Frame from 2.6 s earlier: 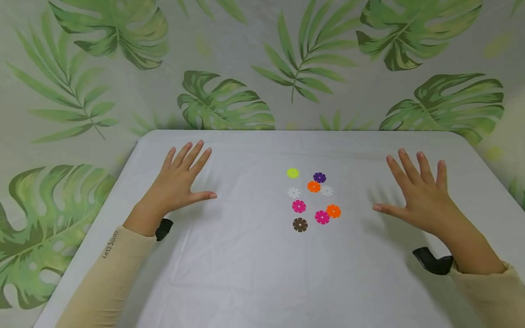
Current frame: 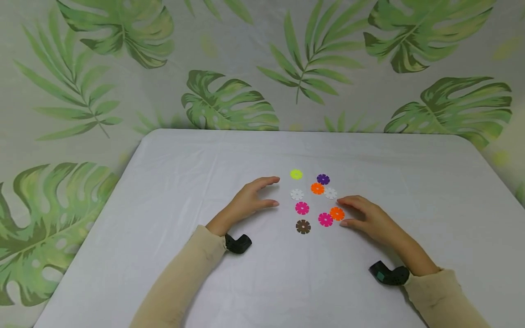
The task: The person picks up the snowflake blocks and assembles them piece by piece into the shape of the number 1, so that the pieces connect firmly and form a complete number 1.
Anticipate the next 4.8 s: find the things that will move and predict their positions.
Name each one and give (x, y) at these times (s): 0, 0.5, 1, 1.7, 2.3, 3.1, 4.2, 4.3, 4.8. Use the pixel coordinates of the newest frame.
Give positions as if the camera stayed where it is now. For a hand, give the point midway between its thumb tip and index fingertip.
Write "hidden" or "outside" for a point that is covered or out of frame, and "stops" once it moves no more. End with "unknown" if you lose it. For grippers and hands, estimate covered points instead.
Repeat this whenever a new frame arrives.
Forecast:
white snowflake block: (297, 195) (297, 195) (297, 195) (295, 189) (296, 182) (300, 174) (300, 182) stops
orange snowflake block: (337, 214) (337, 214) (338, 214) (341, 212) (340, 194) (321, 171) (313, 179) stops
left hand: (282, 191) (290, 191) (299, 192) (300, 188) (301, 182) (303, 175) stops
right hand: (341, 213) (340, 214) (340, 214) (343, 211) (343, 195) (326, 174) (319, 181) stops

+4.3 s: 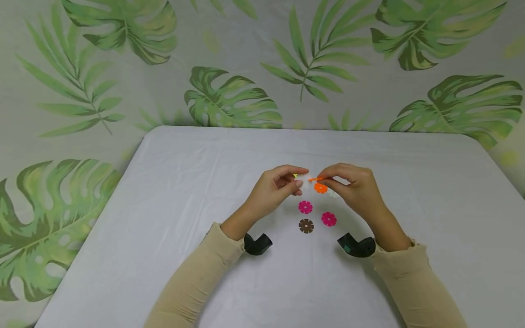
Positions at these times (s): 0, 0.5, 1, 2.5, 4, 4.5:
white snowflake block: (304, 181) (302, 179) (301, 177) (289, 180) stops
orange snowflake block: (317, 179) (315, 178) (314, 178) (301, 179) stops
pink snowflake block: (329, 219) (329, 219) (329, 219) (329, 219) (335, 200) (328, 179)
right hand: (322, 181) (320, 180) (322, 179) (338, 206) (340, 200) (333, 182)

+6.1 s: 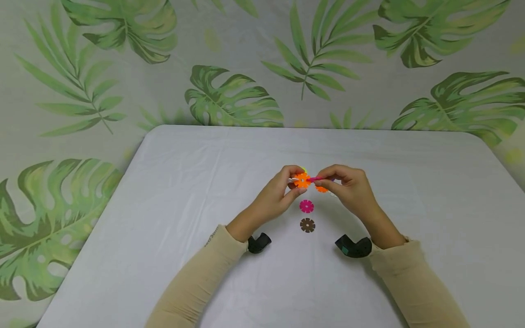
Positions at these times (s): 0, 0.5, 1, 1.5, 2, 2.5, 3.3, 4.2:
white snowflake block: (293, 180) (291, 178) (290, 182) (286, 187) (283, 185) (283, 184) (281, 184) hidden
right hand: (320, 183) (320, 179) (322, 179) (316, 182) (323, 174) (339, 176) (339, 188) (340, 186)

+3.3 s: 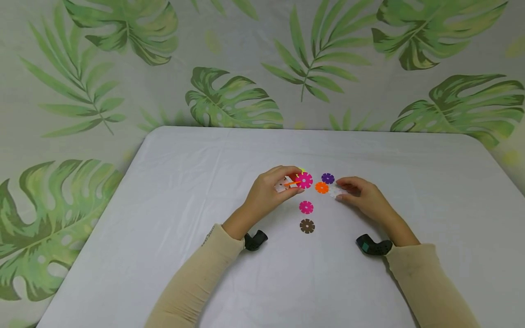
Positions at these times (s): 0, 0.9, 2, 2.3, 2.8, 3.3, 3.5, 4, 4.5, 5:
pink snowflake block: (304, 180) hidden (305, 180) (305, 181) (303, 183) (303, 185) (304, 184) (305, 182) (300, 187) (296, 187)
white snowflake block: (335, 191) (336, 188) (326, 173) (321, 178) (318, 181) (316, 183) (315, 181) (316, 179) (311, 185) (307, 185)
right hand: (338, 189) (339, 187) (329, 175) (324, 179) (322, 183) (320, 186) (319, 183) (322, 181) (318, 184) (318, 178)

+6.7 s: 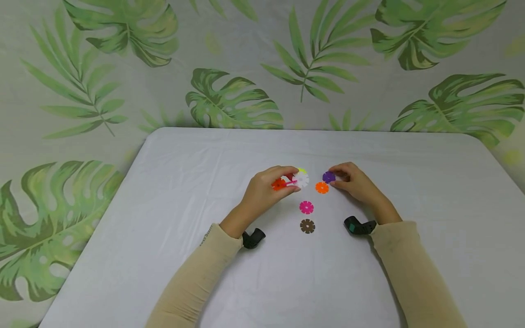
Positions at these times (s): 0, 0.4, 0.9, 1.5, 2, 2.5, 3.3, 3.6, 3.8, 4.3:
purple snowflake block: (329, 177) (332, 173) (331, 166) (321, 171) (316, 176) stops
right hand: (332, 177) (338, 172) (336, 166) (325, 172) (320, 178) (322, 179) (319, 181) (317, 183) (317, 181) (320, 178)

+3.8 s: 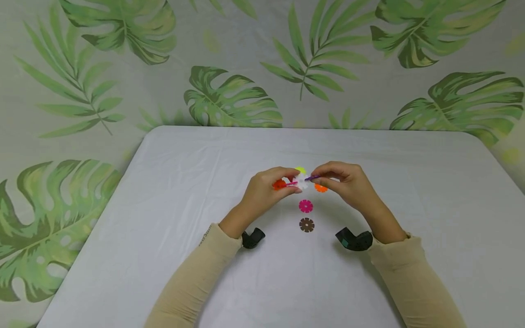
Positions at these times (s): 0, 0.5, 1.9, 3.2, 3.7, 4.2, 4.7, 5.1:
pink snowflake block: (291, 183) (289, 184) (279, 185) stops
white snowflake block: (301, 182) (301, 182) (290, 184) stops
purple snowflake block: (313, 178) (314, 177) (302, 181) stops
orange snowflake block: (321, 188) (321, 188) (321, 188) (321, 188) (324, 185) (328, 176) (324, 174) (319, 178)
right hand: (317, 180) (320, 177) (313, 174) (325, 182) (326, 184) (331, 177) (328, 176) (323, 180)

